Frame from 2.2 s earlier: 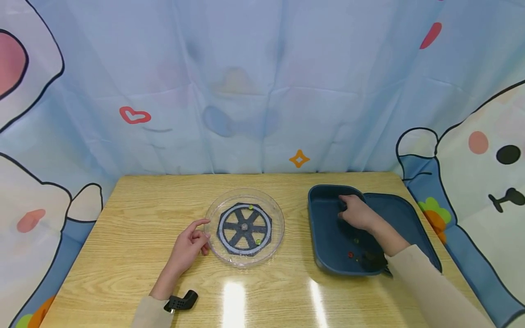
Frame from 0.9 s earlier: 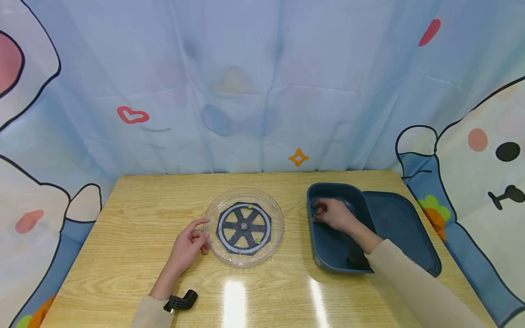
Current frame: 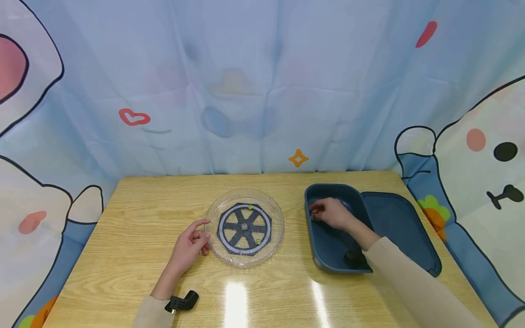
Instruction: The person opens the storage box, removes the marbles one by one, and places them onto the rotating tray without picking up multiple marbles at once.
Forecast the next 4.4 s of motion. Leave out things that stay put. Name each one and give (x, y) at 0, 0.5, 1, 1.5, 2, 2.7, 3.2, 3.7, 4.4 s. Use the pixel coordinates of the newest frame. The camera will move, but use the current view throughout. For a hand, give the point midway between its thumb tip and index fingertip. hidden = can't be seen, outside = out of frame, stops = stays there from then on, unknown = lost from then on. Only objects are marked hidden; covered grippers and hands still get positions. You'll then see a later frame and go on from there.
green glass marble: hidden (315, 214) (316, 205) (303, 203) (276, 212) hidden hidden (240, 245) (240, 245)
dark blue glass marble: hidden hidden hidden hidden hidden hidden (325, 201) (320, 205) (313, 210)
right hand: (324, 211) (326, 210) (327, 203) (315, 202) (288, 211) (305, 202) (339, 194) (337, 201) (325, 206)

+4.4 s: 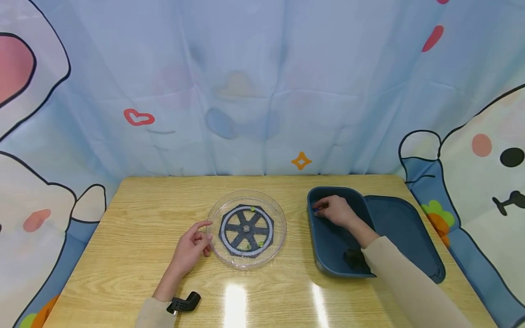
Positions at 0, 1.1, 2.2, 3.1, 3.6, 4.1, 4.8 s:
dark blue glass marble: (316, 212) (304, 207) (265, 227) (244, 263) stops
right hand: (327, 208) (316, 206) (277, 227) (338, 195) (349, 202) (347, 202) (340, 213)

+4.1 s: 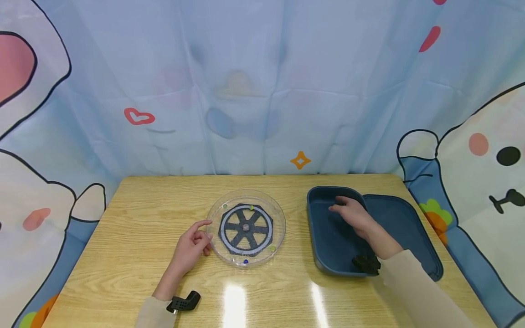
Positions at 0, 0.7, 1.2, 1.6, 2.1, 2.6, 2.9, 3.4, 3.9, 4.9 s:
yellow-green glass marble: hidden (328, 218) (316, 211) (315, 210) (315, 211) (320, 207) (323, 201) (308, 199) (276, 218) (251, 248)
right hand: (346, 201) (339, 212) (327, 209) (327, 208) (328, 207) (332, 204) (334, 199) (320, 199) (290, 217) (327, 192)

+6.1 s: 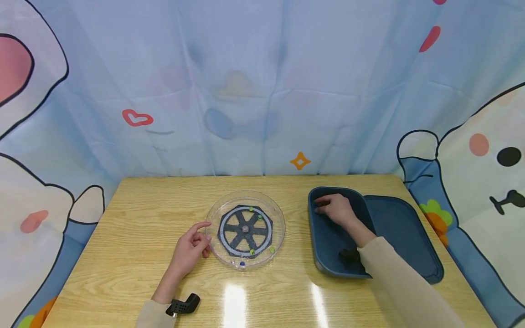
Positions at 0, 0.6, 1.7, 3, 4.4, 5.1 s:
blue glass marble: (317, 207) (316, 207) (307, 197) (267, 226) (258, 245) (258, 245)
right hand: (328, 204) (327, 204) (318, 197) (280, 225) (347, 200) (339, 208)

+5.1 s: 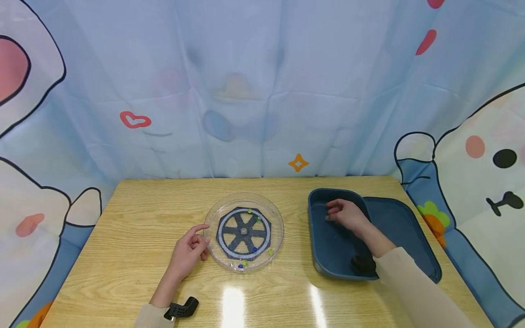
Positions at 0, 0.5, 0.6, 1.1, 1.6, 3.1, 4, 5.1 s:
clear pale glass marble: (327, 218) (321, 223) (321, 223) (320, 220) (320, 211) (262, 232) hidden hidden
right hand: (338, 209) (332, 218) (332, 218) (332, 216) (331, 208) (276, 233) (326, 209) (355, 253)

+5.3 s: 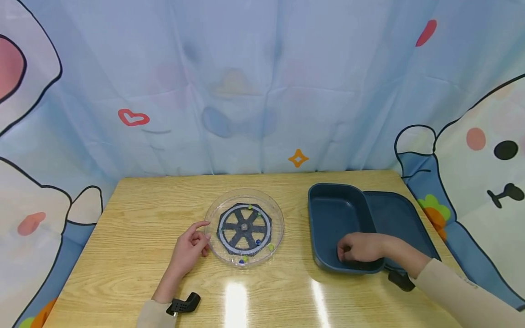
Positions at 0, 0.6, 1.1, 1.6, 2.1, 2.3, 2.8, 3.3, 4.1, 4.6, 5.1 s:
red glass marble: hidden hidden hidden hidden hidden hidden (340, 263) (330, 241) (279, 224) (258, 252) (258, 252)
right hand: (354, 255) (361, 263) (360, 265) (361, 269) (362, 272) (361, 272) (355, 259) (343, 239) (294, 224) (286, 226) (305, 217)

